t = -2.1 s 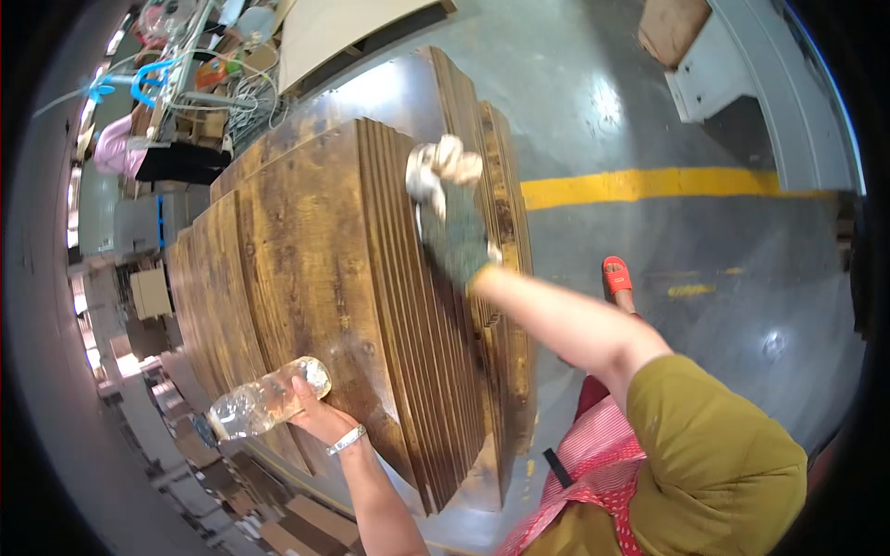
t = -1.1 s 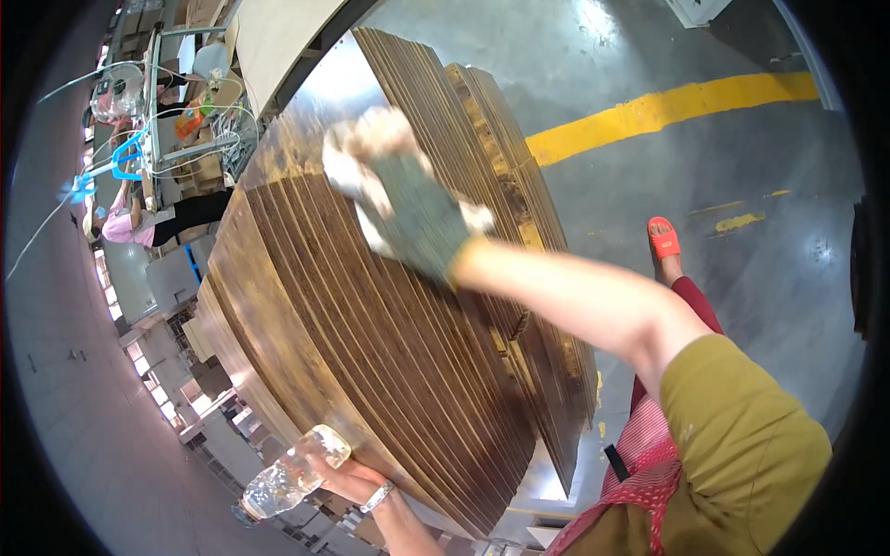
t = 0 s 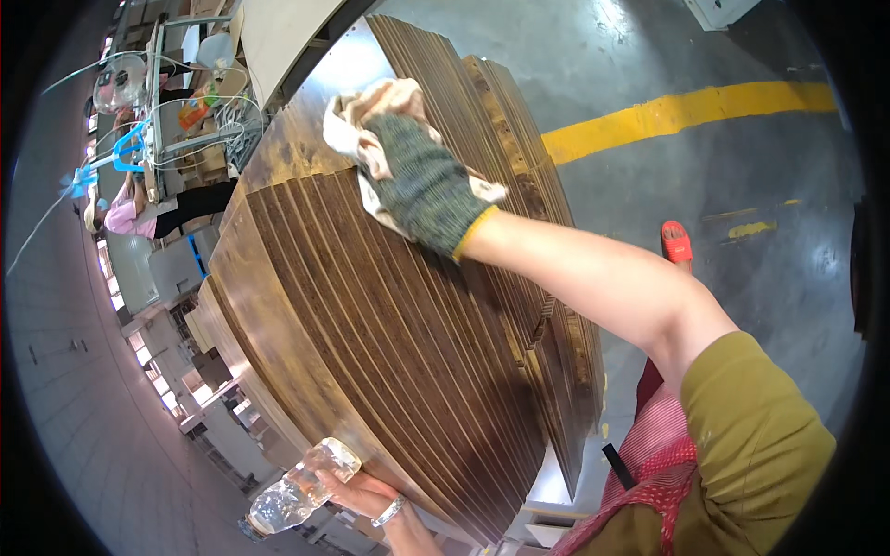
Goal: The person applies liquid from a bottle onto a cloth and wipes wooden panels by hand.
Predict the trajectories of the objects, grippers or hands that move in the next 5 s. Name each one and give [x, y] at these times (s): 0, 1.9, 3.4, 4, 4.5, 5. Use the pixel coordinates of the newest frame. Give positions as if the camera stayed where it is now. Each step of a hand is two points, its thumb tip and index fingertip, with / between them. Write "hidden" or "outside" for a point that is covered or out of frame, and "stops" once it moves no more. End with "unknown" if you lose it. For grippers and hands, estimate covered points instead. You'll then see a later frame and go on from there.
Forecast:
stained white cloth: [375, 132] [507, 383] [475, 129] [475, 185] [384, 145] [399, 170]
left hand: [319, 475]/[307, 458] [318, 478]/[303, 463] [312, 475]/[306, 454] [308, 464]/[303, 440] [310, 475]/[299, 454] [315, 474]/[302, 455]
right hand: [371, 159]/[370, 145] [508, 374]/[467, 370] [446, 197]/[444, 174] [462, 219]/[456, 198] [380, 239]/[348, 195] [398, 234]/[388, 191]

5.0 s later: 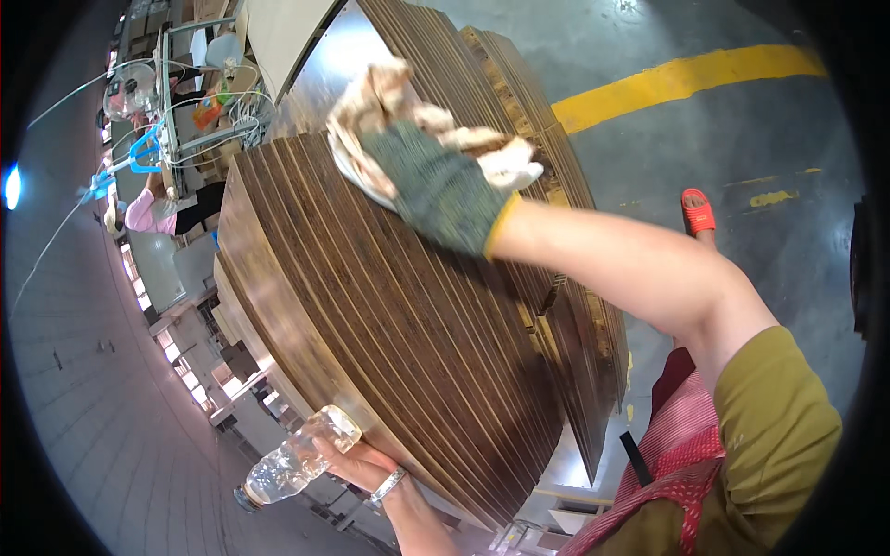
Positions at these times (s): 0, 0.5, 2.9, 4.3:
stained white cloth: [389, 125] [427, 155] [498, 376] [544, 390]
left hand: [316, 444]/[307, 426] [317, 445]/[306, 430] [289, 476]/[285, 431] [284, 480]/[282, 435]
right hand: [392, 189]/[380, 146] [420, 125]/[409, 128] [491, 413]/[483, 395] [524, 400]/[525, 397]

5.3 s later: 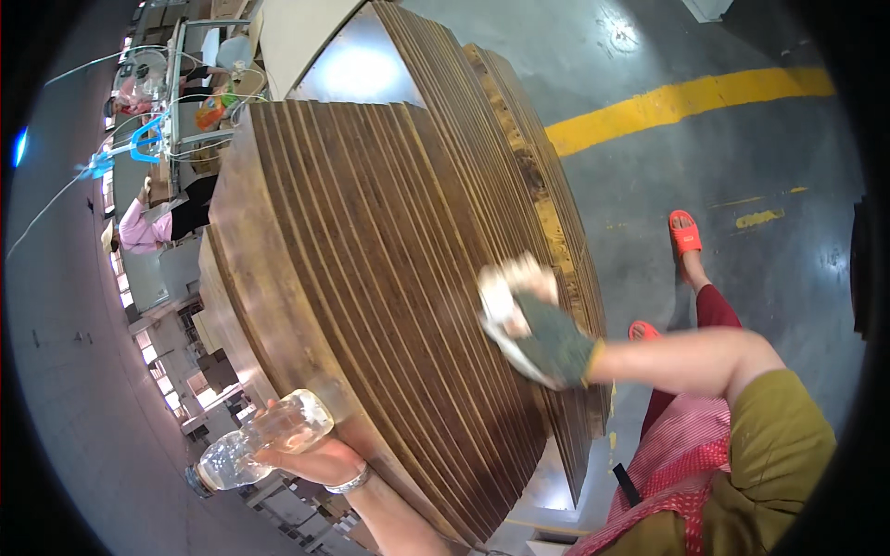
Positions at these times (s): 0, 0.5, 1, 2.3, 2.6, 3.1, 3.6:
clear plastic bottle with dark cap: [263, 442] [264, 439] [265, 432] [488, 495] [497, 516] [374, 520] [290, 456]
stained white cloth: [515, 299] [380, 169] [490, 296] [622, 401] [589, 462] [578, 419] [352, 78]
left hand: [254, 457]/[254, 414] [256, 456]/[259, 412] [262, 449]/[255, 415] [506, 497]/[492, 478] [511, 517]/[506, 497] [408, 524]/[366, 492] [291, 454]/[282, 432]
right hand: [495, 302]/[495, 289] [355, 176]/[355, 160] [481, 297]/[467, 293] [651, 366]/[610, 368] [603, 435]/[574, 444] [597, 390]/[571, 403] [372, 121]/[362, 87]

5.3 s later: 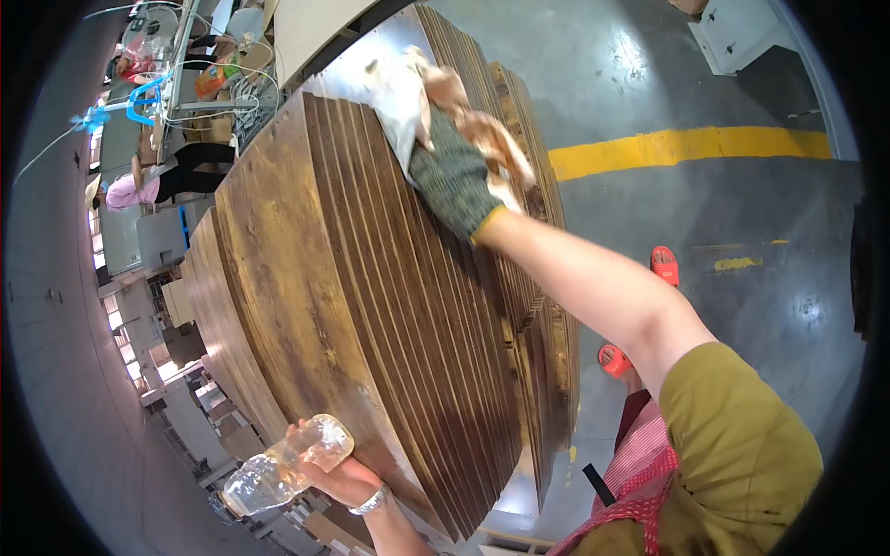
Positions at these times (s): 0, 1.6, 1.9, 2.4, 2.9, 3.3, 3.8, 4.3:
stained white cloth: [424, 111] [501, 423] [448, 161] [467, 430] [491, 470] [492, 406] [507, 471] [531, 461]
left hand: [295, 467]/[289, 433] [287, 466]/[277, 433] [289, 451]/[268, 427] [279, 455]/[263, 428] [275, 448]/[255, 423] [267, 436]/[250, 412] [271, 423]/[259, 408] [279, 423]/[258, 413]
right hand: [417, 166]/[419, 142] [484, 455]/[457, 438] [388, 239]/[387, 194] [460, 458]/[454, 430] [475, 491]/[469, 465] [475, 452]/[489, 418] [476, 505]/[474, 484] [547, 467]/[547, 440]

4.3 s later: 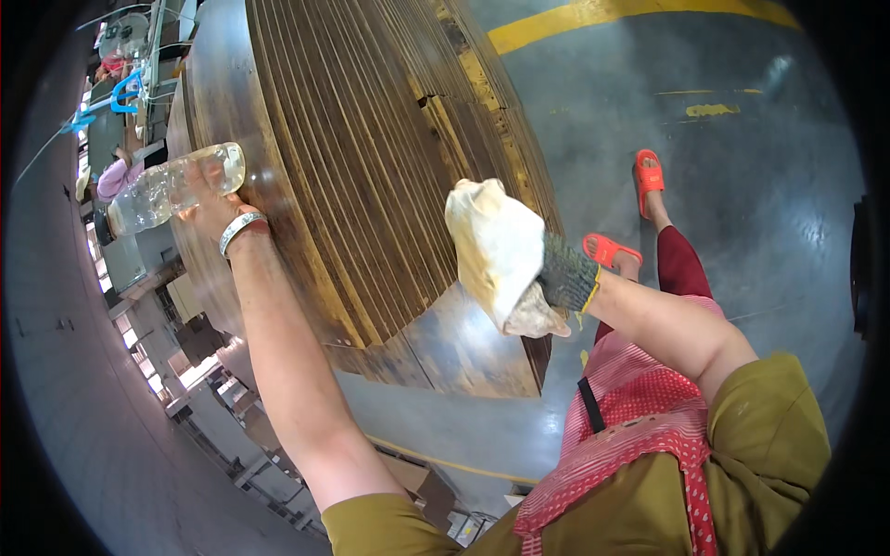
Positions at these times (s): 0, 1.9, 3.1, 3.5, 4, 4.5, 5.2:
stained white cloth: [498, 257] [455, 242] [512, 330] [501, 341] [555, 286] [503, 325] [442, 361]
left hand: [188, 160]/[181, 183] [286, 229]/[261, 200] [481, 384]/[478, 363] [454, 324]/[461, 304] [490, 335]/[492, 313] [474, 335]/[496, 319] [318, 289]/[294, 242]
right hand: [521, 267]/[512, 222] [460, 273]/[443, 252] [531, 326]/[517, 305] [546, 341]/[525, 342] [580, 279]/[563, 271] [520, 372]/[515, 340] [463, 353]/[450, 327]

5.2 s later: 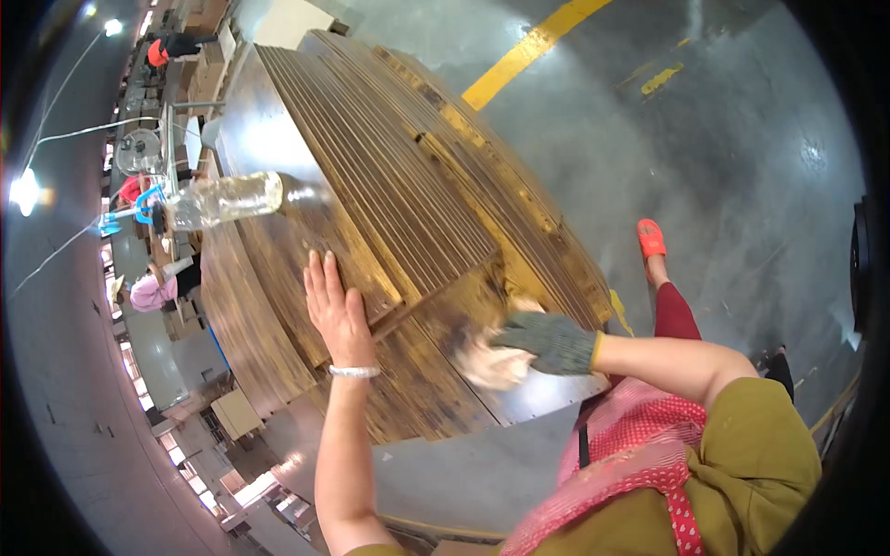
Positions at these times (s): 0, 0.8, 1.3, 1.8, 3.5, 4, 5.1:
clear plastic bottle with dark cap: [222, 202] [222, 202] [223, 203] [221, 256] [288, 367] [497, 435] [505, 509]
stained white cloth: [494, 354] [396, 192] [595, 246] [606, 224] [281, 191] [447, 428] [544, 462]
left hand: [357, 288]/[331, 255] [405, 315]/[357, 266] [196, 211]/[179, 225] [227, 249]/[204, 254] [317, 344]/[289, 355] [521, 465]/[476, 434] [531, 506]/[498, 493]
right hand: [514, 343]/[491, 314] [434, 235]/[421, 190] [611, 260]/[609, 247] [637, 218]/[615, 205] [298, 165]/[282, 167] [451, 419]/[442, 393] [545, 455]/[533, 451]

